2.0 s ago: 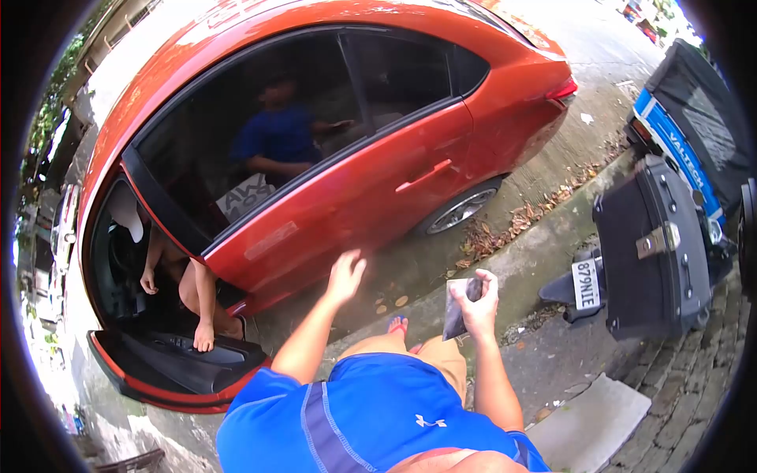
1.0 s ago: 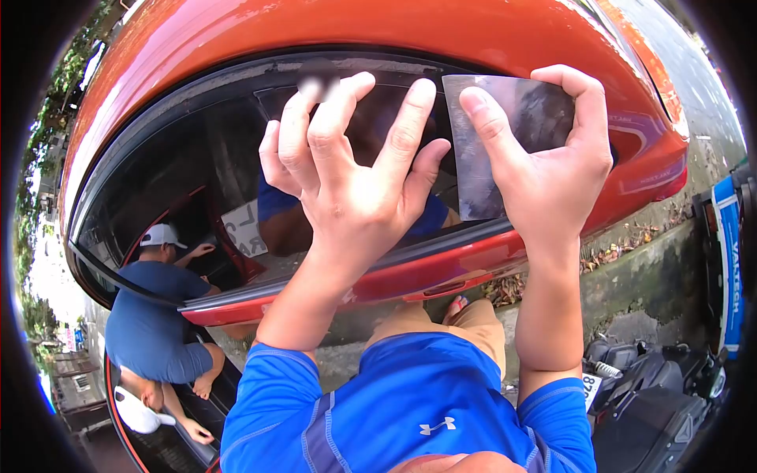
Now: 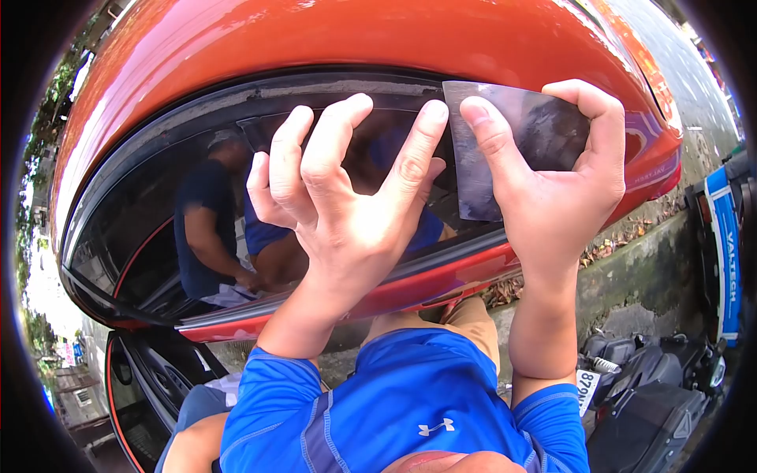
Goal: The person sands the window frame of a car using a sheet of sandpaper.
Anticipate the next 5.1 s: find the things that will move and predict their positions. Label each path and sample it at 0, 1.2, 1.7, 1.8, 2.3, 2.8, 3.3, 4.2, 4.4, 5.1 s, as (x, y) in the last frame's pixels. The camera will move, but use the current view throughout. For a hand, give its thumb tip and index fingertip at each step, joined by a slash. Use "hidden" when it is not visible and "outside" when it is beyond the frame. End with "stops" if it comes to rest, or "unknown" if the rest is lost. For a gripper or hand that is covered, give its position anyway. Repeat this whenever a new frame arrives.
right hand: (470, 109)/(539, 90) (467, 106)/(534, 83) (462, 107)/(529, 78) (466, 105)/(533, 79) (474, 100)/(543, 78) (459, 101)/(529, 74) (455, 103)/(524, 74) (457, 104)/(527, 79) (462, 106)/(533, 80) (456, 104)/(524, 77)

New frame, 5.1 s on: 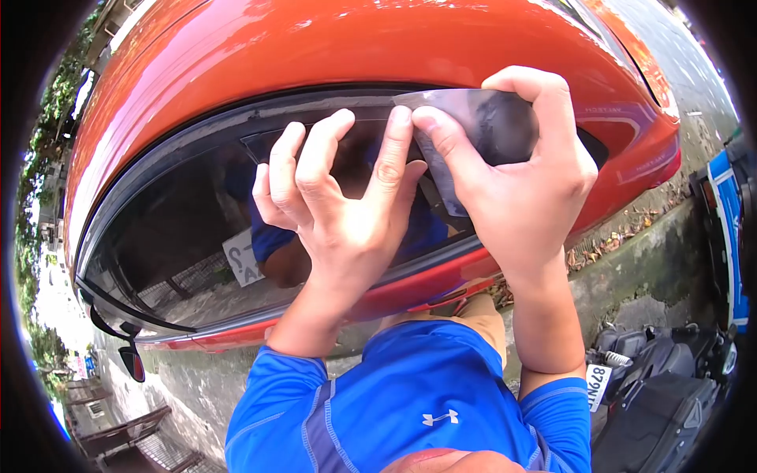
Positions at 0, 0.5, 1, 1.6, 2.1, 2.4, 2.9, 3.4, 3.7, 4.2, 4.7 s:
dark gray sandpaper sheet: (473, 143) (535, 218) (582, 193) (459, 171) (460, 165) stops
left hand: (408, 166)/(397, 121) (390, 100)/(330, 92) (379, 149)/(340, 108) (425, 163)/(413, 127) (432, 201)/(403, 159) (430, 201)/(405, 157) (420, 205)/(406, 161) stops
right hand: (430, 114)/(488, 82) (534, 214)/(566, 154) (575, 217)/(572, 175) (458, 131)/(467, 104) (446, 109)/(459, 98) (446, 108)/(458, 99) (442, 106)/(455, 95) (442, 106)/(453, 94) (442, 105)/(455, 95) (440, 106)/(454, 94) (446, 101)/(456, 97)

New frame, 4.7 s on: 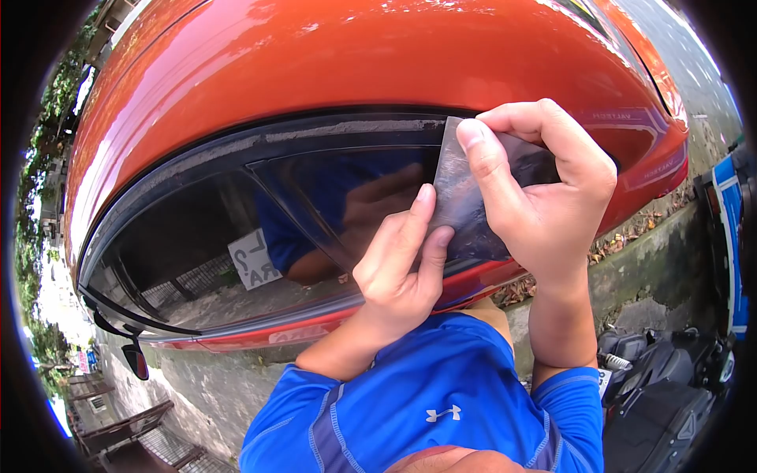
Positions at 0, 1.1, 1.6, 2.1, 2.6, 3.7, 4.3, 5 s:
dark gray sandpaper sheet: (478, 193) (482, 192) (483, 191) (537, 224) (558, 284) (571, 303) (485, 353) (324, 419)
left hand: (440, 227)/(426, 182) (446, 227)/(433, 183) (449, 226)/(433, 182) (449, 228)/(446, 190) (448, 184)/(411, 135) (369, 118)/(230, 150) (351, 333)/(336, 342) (383, 392)/(400, 391)
right hand: (475, 127)/(486, 123) (473, 127)/(485, 125) (475, 126)/(487, 124) (561, 146)/(566, 148) (558, 217)/(559, 217) (561, 262)/(565, 262) (447, 328)/(457, 325) (281, 403)/(283, 396)

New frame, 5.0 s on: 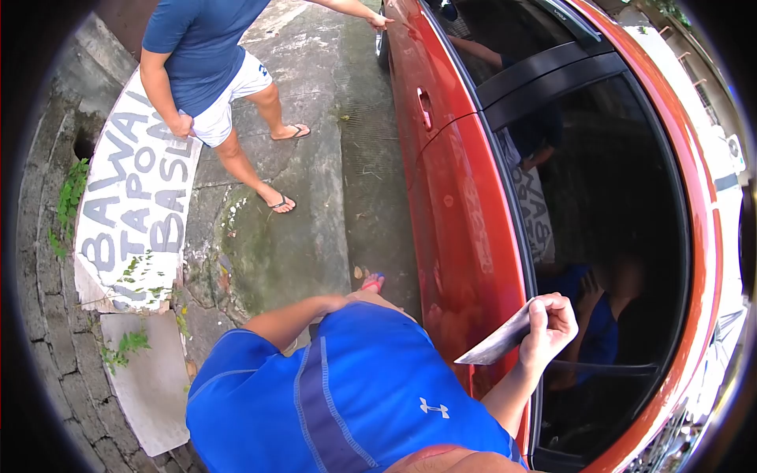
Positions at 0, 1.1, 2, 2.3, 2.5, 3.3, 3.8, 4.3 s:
dark gray sandpaper sheet: (499, 338) (543, 264) (543, 298) (543, 295) (542, 293) (539, 288) (522, 304) (491, 337)
left hand: (361, 299)/(348, 309) (471, 101)/(454, 80) (466, 118)/(444, 103) (461, 123)/(445, 108) (453, 127)/(446, 113) (441, 132)/(441, 132) (424, 164)/(425, 161) (365, 285)/(354, 282)
right hand: (532, 302)/(536, 305) (591, 247)/(584, 257) (588, 284)/(581, 292) (589, 279)/(582, 288) (588, 276)/(581, 285) (584, 271)/(577, 278) (567, 276)/(561, 283) (524, 297)/(523, 304)

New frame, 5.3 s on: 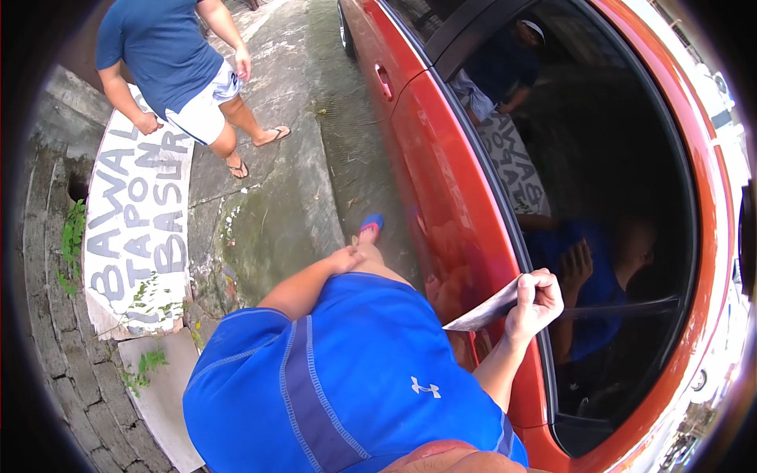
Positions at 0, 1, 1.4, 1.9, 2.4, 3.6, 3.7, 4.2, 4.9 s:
dark gray sandpaper sheet: (487, 310) (335, 91) (335, 79) (334, 75) (331, 78) (520, 260) (531, 278) (563, 321) (635, 327)
left hand: (365, 254)/(354, 252) (361, 12)/(352, 10) (362, 2)/(355, 3) outside/(354, 0) (363, 5)/(360, 5) (567, 237)/(569, 235) (574, 258)/(588, 248) (553, 319)/(574, 300) (608, 298)/(609, 283)
right hand: (521, 273)/(524, 280) (337, 87)/(342, 89) (339, 76)/(344, 78) (338, 73)/(343, 74) (336, 76)/(341, 77) (568, 245)/(566, 253) (581, 266)/(575, 272) (605, 298)/(598, 304) (670, 314)/(668, 322)

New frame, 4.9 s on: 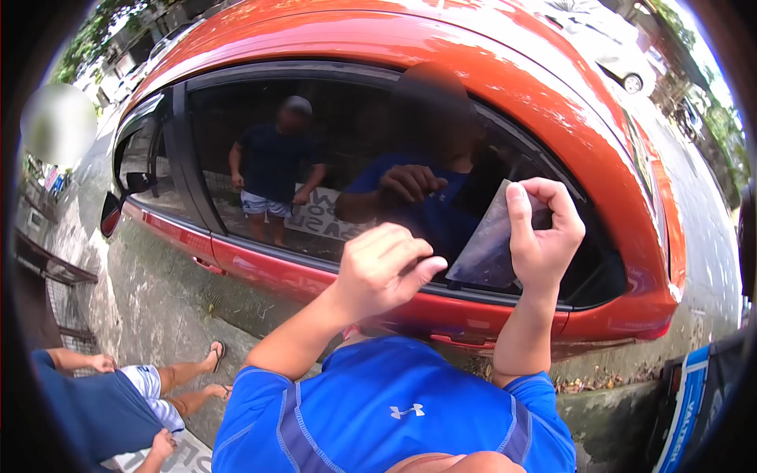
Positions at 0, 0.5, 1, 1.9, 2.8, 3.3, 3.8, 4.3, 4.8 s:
dark gray sandpaper sheet: (492, 246) (540, 241) (558, 253) (562, 254) (563, 249) stops
left hand: (441, 264)/(426, 256) (490, 241)/(530, 206) (513, 263)/(557, 244) (513, 271)/(553, 241) (514, 260)/(567, 221) stops
right hand: (513, 189)/(521, 192) (572, 194)/(576, 200) (586, 214)/(589, 215) (586, 210)/(590, 214) (587, 208)/(591, 210) stops

